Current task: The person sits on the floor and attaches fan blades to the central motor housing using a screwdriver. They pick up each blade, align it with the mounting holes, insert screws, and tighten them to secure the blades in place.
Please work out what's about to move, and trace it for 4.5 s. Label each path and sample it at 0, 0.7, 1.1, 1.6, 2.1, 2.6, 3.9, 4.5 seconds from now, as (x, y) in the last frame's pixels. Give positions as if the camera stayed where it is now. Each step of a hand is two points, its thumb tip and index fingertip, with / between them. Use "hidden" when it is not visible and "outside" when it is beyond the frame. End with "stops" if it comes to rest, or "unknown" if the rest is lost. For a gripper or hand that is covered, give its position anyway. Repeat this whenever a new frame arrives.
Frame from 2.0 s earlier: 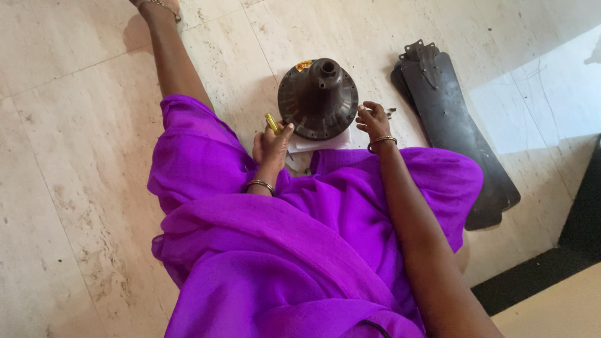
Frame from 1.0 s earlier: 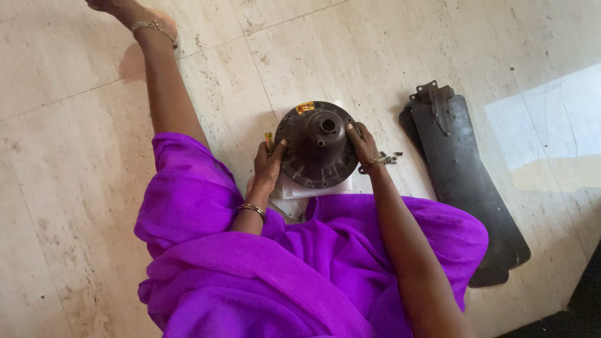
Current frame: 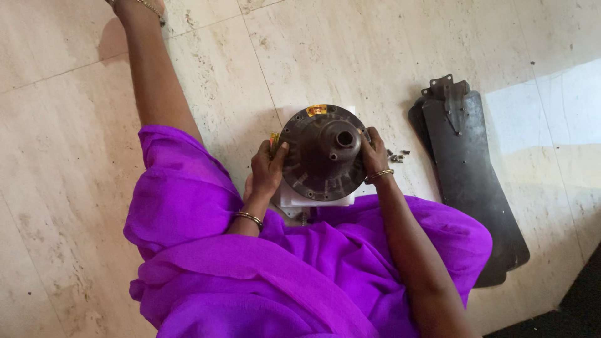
dark brown fan motor housing: (325, 152) (325, 171) (330, 171) (334, 172) (334, 161) (332, 173) (348, 186) (348, 186)
yellow-handled screwdriver: (274, 144) (270, 140) (269, 144) (268, 144) (267, 143) (270, 142) (257, 154) (254, 143)
left hand: (284, 144)/(278, 152) (281, 143)/(275, 152) (287, 145)/(277, 153) (289, 145)/(274, 150) (287, 146)/(277, 142) (290, 147)/(283, 141) (281, 146)/(273, 140) (273, 146)/(265, 140)
right hand: (359, 132)/(358, 137) (363, 143)/(359, 148) (348, 169)/(358, 165) (355, 165)/(365, 156) (355, 150)/(368, 139) (353, 151)/(365, 151) (311, 210)/(322, 211) (292, 203)/(302, 198)

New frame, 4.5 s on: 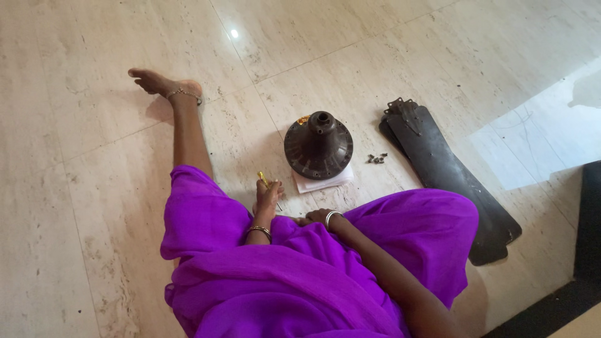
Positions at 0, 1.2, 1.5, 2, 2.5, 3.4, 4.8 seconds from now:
yellow-handled screwdriver: (265, 181) (271, 182) (275, 179) (273, 182) (274, 182) (274, 180) (286, 171)
dark fan blade with bracket: (449, 171) (449, 171) (449, 171) (449, 171) (449, 171) (445, 170) (459, 139)
left hand: (278, 179)/(272, 179) (138, 62)/(138, 68) (125, 51)/(126, 59) (128, 52)/(126, 58) (135, 53)/(130, 60) (133, 49)/(129, 56) (291, 181)/(293, 177)
right hand: (300, 220)/(309, 223) (326, 239)/(329, 236) (321, 234)/(320, 227) (352, 180)/(357, 182) (451, 214)/(479, 193) (442, 205)/(467, 182) (474, 213)/(476, 176)

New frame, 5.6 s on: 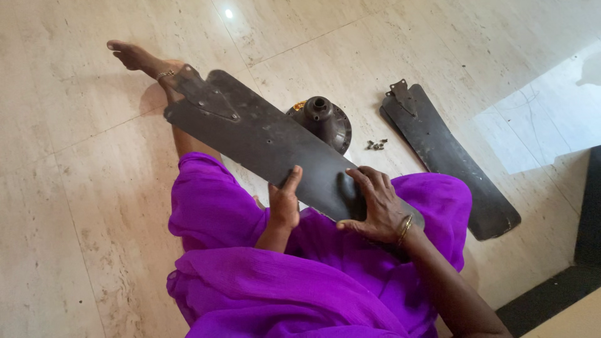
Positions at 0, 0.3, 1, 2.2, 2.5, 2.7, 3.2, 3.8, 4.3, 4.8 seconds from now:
dark brown fan motor housing: (319, 124) (319, 124) (319, 124) (314, 127) (316, 120) (316, 113) (313, 102) (304, 105) stops
white folded pad: (327, 165) (327, 165) (327, 165) (318, 161) (319, 155) (320, 148) (319, 138) (311, 142) stops
yellow-handled screwdriver: hidden hidden hidden hidden hidden hidden hidden hidden (188, 160) (118, 174)
dark fan blade with bracket: (286, 155) (250, 156) (232, 165) (240, 167) (240, 169) (242, 171) (249, 175) (267, 176) (235, 182) (220, 150)
left hand: (295, 170)/(293, 166) (249, 166)/(243, 154) (224, 166)/(217, 154) (232, 171)/(225, 161) (233, 172)/(228, 166) (234, 175)/(230, 167) (241, 179)/(235, 172) (244, 161)/(249, 162) (201, 164)/(199, 156) (134, 193)/(108, 168)
right hand: (340, 229)/(352, 171) (354, 163)/(359, 153) (316, 169)/(327, 176) (314, 159)/(327, 163) (314, 151)/(330, 155) (315, 142)/(330, 147) (312, 130)/(328, 137) (299, 171)/(293, 168) (262, 201)/(263, 183) (235, 171)/(244, 154)

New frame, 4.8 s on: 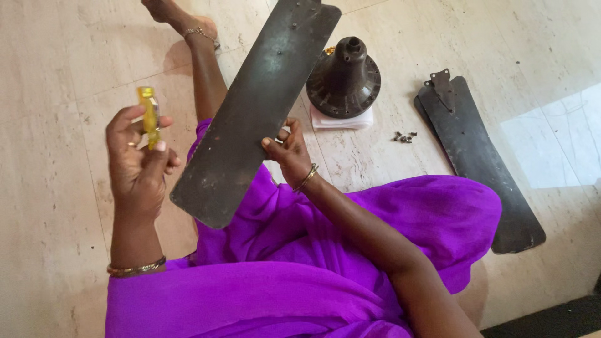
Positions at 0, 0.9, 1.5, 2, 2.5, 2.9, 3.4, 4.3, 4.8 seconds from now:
dark brown fan motor housing: (344, 81) (344, 81) (344, 81) (344, 81) (348, 67) (355, 66) (350, 81) stops
white folded pad: (343, 121) (343, 121) (343, 121) (346, 113) (355, 112) (348, 113) (349, 126) stops
yellow-handled screwdriver: (150, 120) (264, 135) (277, 141) (265, 145) (274, 150) (279, 154) (291, 169) (285, 191) (295, 141)
dark fan blade with bracket: (255, 113) (271, 159) (262, 158) (263, 136) (263, 128) (265, 128) (265, 153) (272, 165) (275, 168)
left hand: (164, 143)/(141, 113) (287, 169)/(267, 142) (279, 166)/(274, 152) (264, 163)/(262, 152) (275, 171)/(272, 159) (278, 172)/(274, 161) (279, 185)/(279, 175) (273, 200)/(281, 192) (306, 155)/(307, 139)
right hand: (265, 137)/(277, 121) (263, 204)/(273, 188) (278, 202)/(279, 186) (335, 133)/(324, 120) (321, 120)/(313, 108) (299, 103)/(299, 99) (334, 118)/(330, 118) (312, 158)/(312, 152) (337, 151)/(339, 146)

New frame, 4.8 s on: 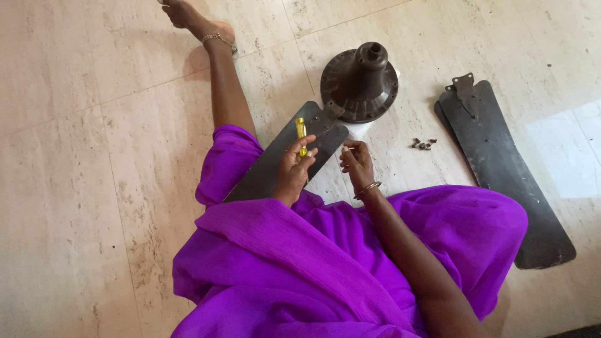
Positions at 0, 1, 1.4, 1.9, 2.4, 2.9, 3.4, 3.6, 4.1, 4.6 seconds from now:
yellow-handled screwdriver: (301, 138) (379, 132) (378, 136) (376, 138) (374, 139) (372, 140) (370, 141) stops
left hand: (312, 152)/(313, 137) (334, 136)/(310, 105) (333, 145)/(309, 109) (330, 143)/(307, 109) (330, 142)/(307, 109) (328, 137)/(305, 108) (326, 130)/(308, 108) stops
right hand: (344, 149)/(346, 145) (378, 148)/(383, 142) (378, 152)/(384, 144) (375, 154)/(381, 147) (374, 155)/(379, 147) (373, 156)/(377, 148) stops

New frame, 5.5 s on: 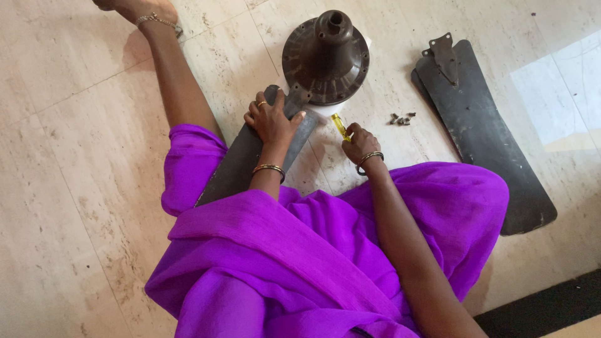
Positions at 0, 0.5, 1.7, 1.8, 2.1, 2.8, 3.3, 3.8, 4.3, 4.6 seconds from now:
yellow-handled screwdriver: (342, 130) (340, 131) (338, 137) (339, 137) (339, 136) (352, 138) stops
dark fan blade with bracket: (252, 151) (251, 151) (251, 151) (251, 151) (251, 150) (253, 150) (256, 150) (257, 152) (259, 161) (266, 164)
small metal screw: hidden hidden hidden hidden hidden hidden hidden hidden (375, 106) (314, 98)
right hand: (347, 142)/(349, 133) (347, 144)/(347, 135) (346, 147)/(346, 140) (346, 147)/(347, 140) (348, 143)/(354, 135) (425, 107)/(426, 105) (408, 120)/(413, 116) (406, 123)/(407, 121) (377, 107)/(376, 102) (322, 98)/(315, 95)

